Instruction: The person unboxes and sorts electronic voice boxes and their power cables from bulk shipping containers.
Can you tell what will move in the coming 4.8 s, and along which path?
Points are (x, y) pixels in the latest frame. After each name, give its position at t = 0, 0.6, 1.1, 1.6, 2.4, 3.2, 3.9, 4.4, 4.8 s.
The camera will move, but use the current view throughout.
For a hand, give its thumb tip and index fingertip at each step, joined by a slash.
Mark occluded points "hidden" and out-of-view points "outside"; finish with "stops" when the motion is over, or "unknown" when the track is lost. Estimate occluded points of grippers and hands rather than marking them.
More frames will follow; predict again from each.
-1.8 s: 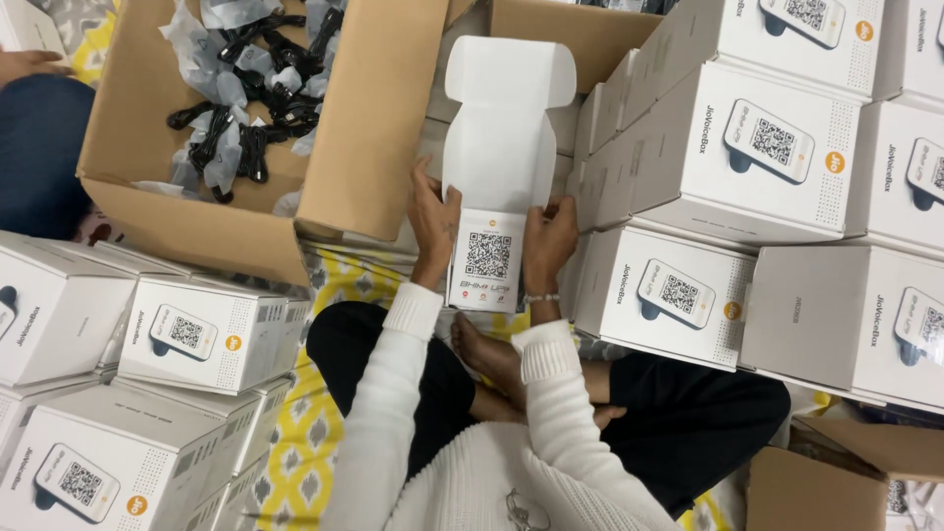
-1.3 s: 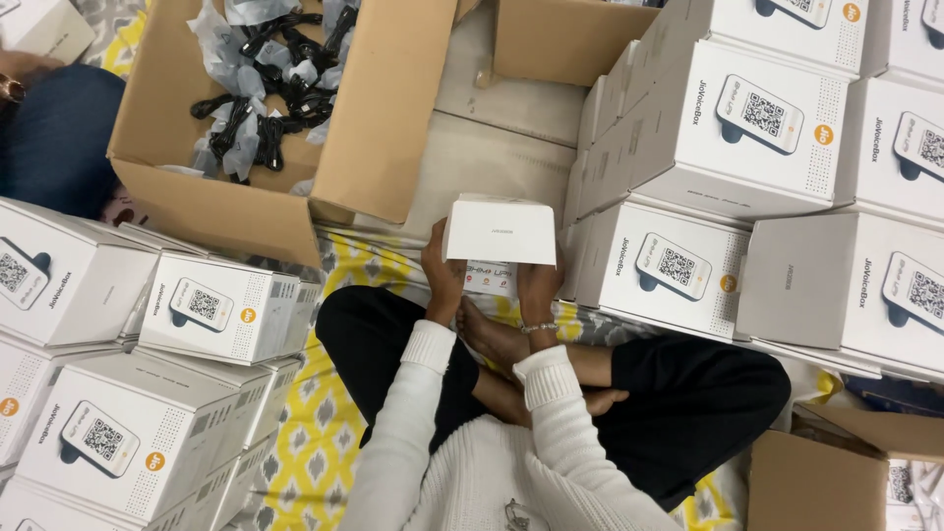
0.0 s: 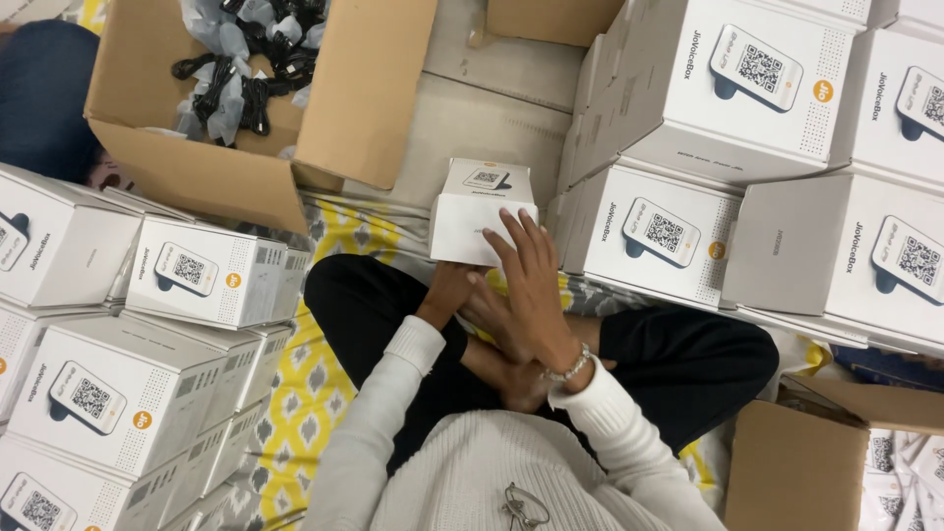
white JioVoiceBox retail box: (484, 214) (486, 212) (480, 225) (489, 227) (469, 205) (474, 170) (473, 176) (472, 184) (481, 187)
left hand: (488, 268)/(490, 249) (505, 275)/(496, 244) (507, 322)/(501, 306) (466, 241)/(458, 222) (435, 158)/(434, 197) (434, 144)/(426, 159) (434, 144)/(428, 160) (441, 175)/(437, 154) (471, 229)/(451, 177)
right hand: (472, 276)/(488, 232) (451, 215)/(466, 212) (458, 257)/(462, 256) (484, 260)/(531, 225) (505, 177)/(514, 165) (515, 123)/(515, 131) (518, 141)/(519, 131) (507, 160)/(514, 143) (519, 192)/(526, 181)

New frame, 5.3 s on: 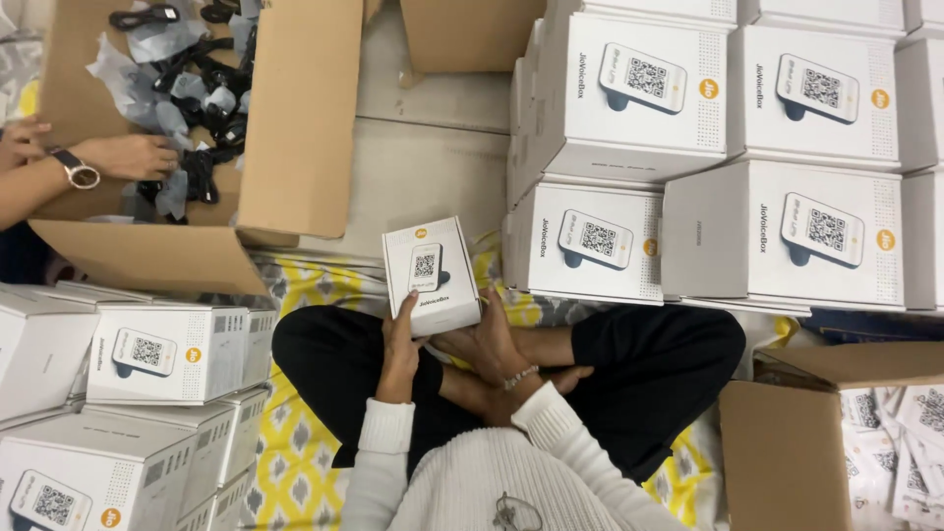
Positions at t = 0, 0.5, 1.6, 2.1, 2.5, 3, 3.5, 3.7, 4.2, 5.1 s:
white JioVoiceBox retail box: (431, 276) (459, 282) (578, 275) (596, 231) (680, 208) stops
white JioVoiceBox retail box: (159, 354) (159, 354) (159, 354) (159, 354) (159, 354) (167, 364) (211, 347) (220, 338) (423, 228) (425, 221)
left hand: (409, 290)/(405, 288) (381, 268)/(376, 221) (539, 278)/(520, 204) (560, 299)/(532, 216) (498, 330)/(440, 271) (166, 348)/(131, 351) (164, 308)/(147, 334) (216, 319)/(153, 327) (407, 268)/(408, 269) (441, 304)/(443, 275)
right hand: (482, 293)/(460, 291) (473, 373)/(502, 309) (634, 322)/(777, 322) (657, 307)/(741, 307) (561, 361)/(585, 356) (295, 397)/(285, 360) (263, 345)/(264, 321) (308, 324)/(287, 320) (429, 238)/(433, 202) (451, 288)/(449, 267)

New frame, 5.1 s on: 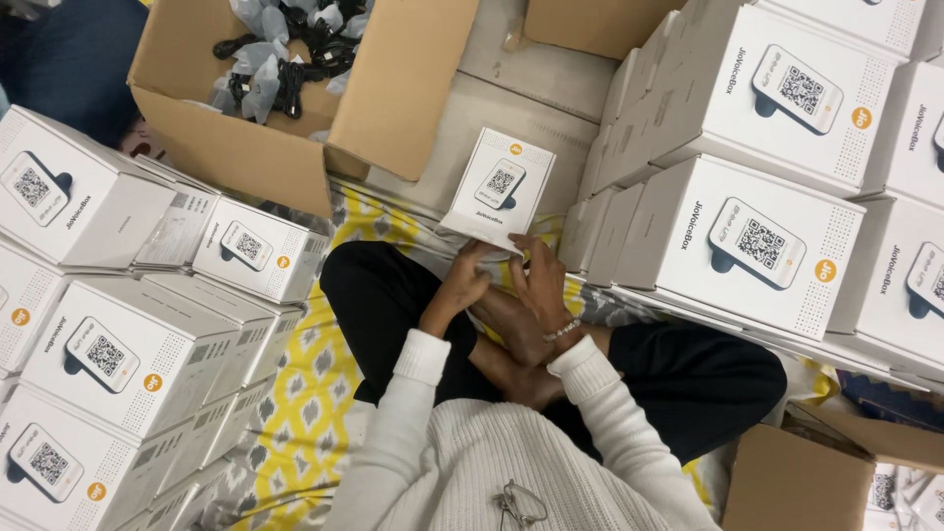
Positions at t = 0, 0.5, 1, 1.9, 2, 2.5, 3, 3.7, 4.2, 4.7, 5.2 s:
white JioVoiceBox retail box: (500, 187) (496, 209) (488, 204) (507, 246) (502, 244) (502, 182) stops
cardboard carton of bagged voice boxes: (597, 27) (597, 27) (597, 27) outside outside outside outside outside outside outside outside
large cardboard carton of black cables: (295, 74) (295, 74) (295, 74) (295, 74) (295, 74) (295, 74) (295, 74) (295, 74) outside outside (315, 2)
left hand: (487, 274)/(497, 246) (503, 275)/(506, 245) (518, 278)/(506, 254) (516, 287)/(515, 269) (519, 280)/(516, 265) (520, 54)/(510, 66) outside outside/(573, 11) (422, 6)/outside outside outside
right hand: (512, 257)/(516, 237) (541, 189)/(550, 173) (497, 52)/(529, 34) unknown

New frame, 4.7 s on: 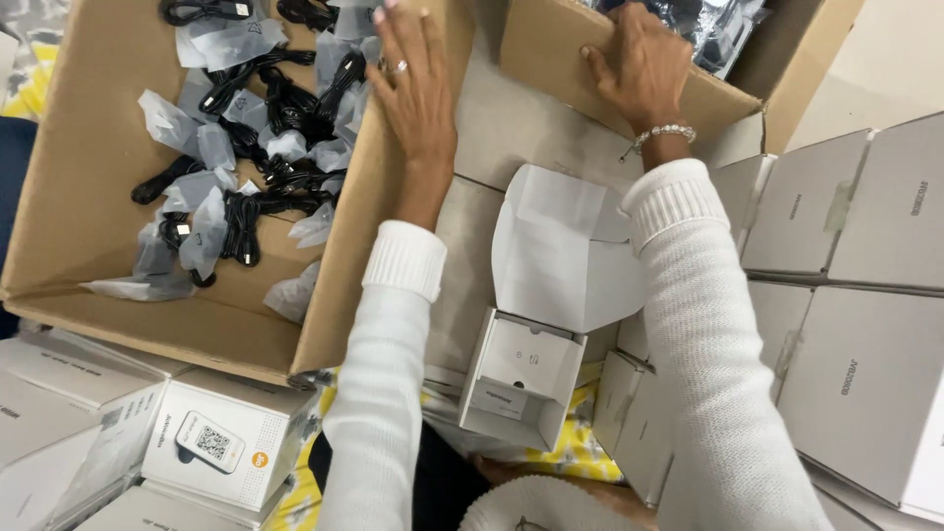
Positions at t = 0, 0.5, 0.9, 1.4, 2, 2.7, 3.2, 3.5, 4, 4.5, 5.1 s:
white JioVoiceBox retail box: (870, 391) (870, 391) (870, 391) (870, 391) (870, 391) (870, 391) (870, 391) (870, 391) (870, 391) (791, 456) (791, 461)
cardboard carton of bagged voice boxes: (671, 52) (671, 42) (675, 41) (684, 41) outside (672, 19) (675, 10) (595, 86) stops
large cardboard carton of black cables: (229, 170) (242, 153) (249, 157) (249, 158) (230, 132) (243, 131) (254, 128) (206, 153) stops
left hand: (422, 71)/(408, 5) outside (493, 4)/outside (501, 29)/(502, 4) (492, 45)/outside (414, 11)/outside (461, 56)/outside (512, 125)/(490, 55) (668, 356)/(659, 307) (601, 389)/(607, 344) (599, 397)/(615, 354)
right hand: (590, 50)/(617, 26) (593, 41)/(622, 14) (596, 45)/(624, 23) (596, 48)/(623, 24) (595, 42)/(630, 25) (583, 50)/(619, 31) (591, 62)/(631, 4) (504, 199)/(559, 158) outside/(661, 528) (841, 519)/(827, 469) (783, 441)/(766, 402)

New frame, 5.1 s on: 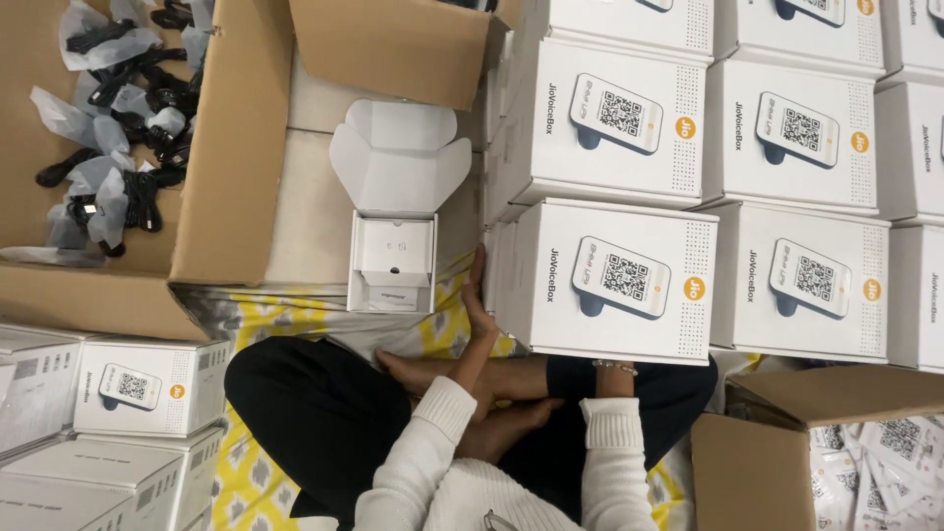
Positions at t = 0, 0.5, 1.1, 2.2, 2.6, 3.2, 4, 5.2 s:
white JioVoiceBox retail box: (612, 280) (633, 276) (558, 281) stops
white JioVoiceBox retail box: (392, 260) (392, 260) (397, 257) (398, 244) (387, 243) (396, 256) (390, 253) (377, 230)
plastic-wrapped voice box device: hidden hidden hidden hidden hidden (382, 260) (389, 252) (377, 234)
left hand: (466, 280)/(479, 248) (475, 275)/(485, 247) (360, 298)/(344, 275) (367, 279)/(358, 260) (369, 281)/(357, 262) (372, 296)/(361, 275) (388, 300)/(366, 268) (368, 300)/(353, 284)
right hand: (661, 303)/(645, 277) (655, 316)/(638, 294) (421, 331)/(419, 315) unknown

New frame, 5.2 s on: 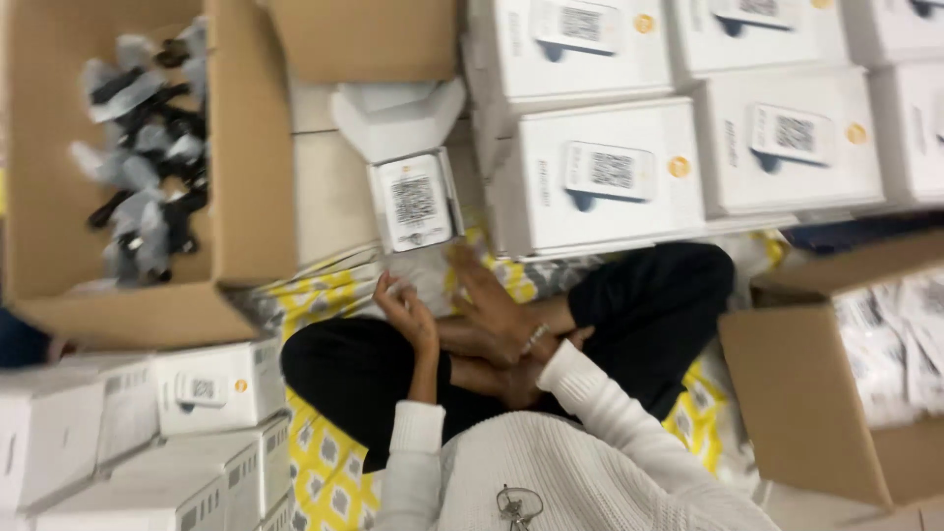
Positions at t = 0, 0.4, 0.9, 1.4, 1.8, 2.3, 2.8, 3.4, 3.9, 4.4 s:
white JioVoiceBox retail box: (415, 199) (415, 199) (415, 199) (415, 199) (415, 199) (415, 199) (413, 201) (404, 266) (400, 248) (418, 246)
plastic-wrapped voice box device: (415, 201) (415, 201) (415, 201) (415, 201) (415, 201) hidden hidden hidden (397, 234) hidden
white QR code card: hidden hidden (833, 362) (794, 369) (476, 352) (407, 212) (420, 208) (419, 272) (422, 294) (422, 294)
left hand: (408, 281)/(390, 270) (613, 334)/(627, 311) (622, 332)/(639, 312) (624, 372)/(636, 336) (455, 356)/(432, 342) (387, 230)/(376, 209) (359, 135)/(337, 137) (336, 252)/(335, 248) (345, 231)/(336, 220) (393, 294)/(355, 292)
right hand: (455, 294)/(452, 251) (851, 345)/(859, 334) (820, 357)/(898, 369) (856, 373)/(873, 361) (500, 345)/(500, 307) (415, 216)/(418, 189) (436, 132)/(459, 118) (414, 196)/(421, 196) (412, 181)/(415, 162) (446, 220)/(440, 219)

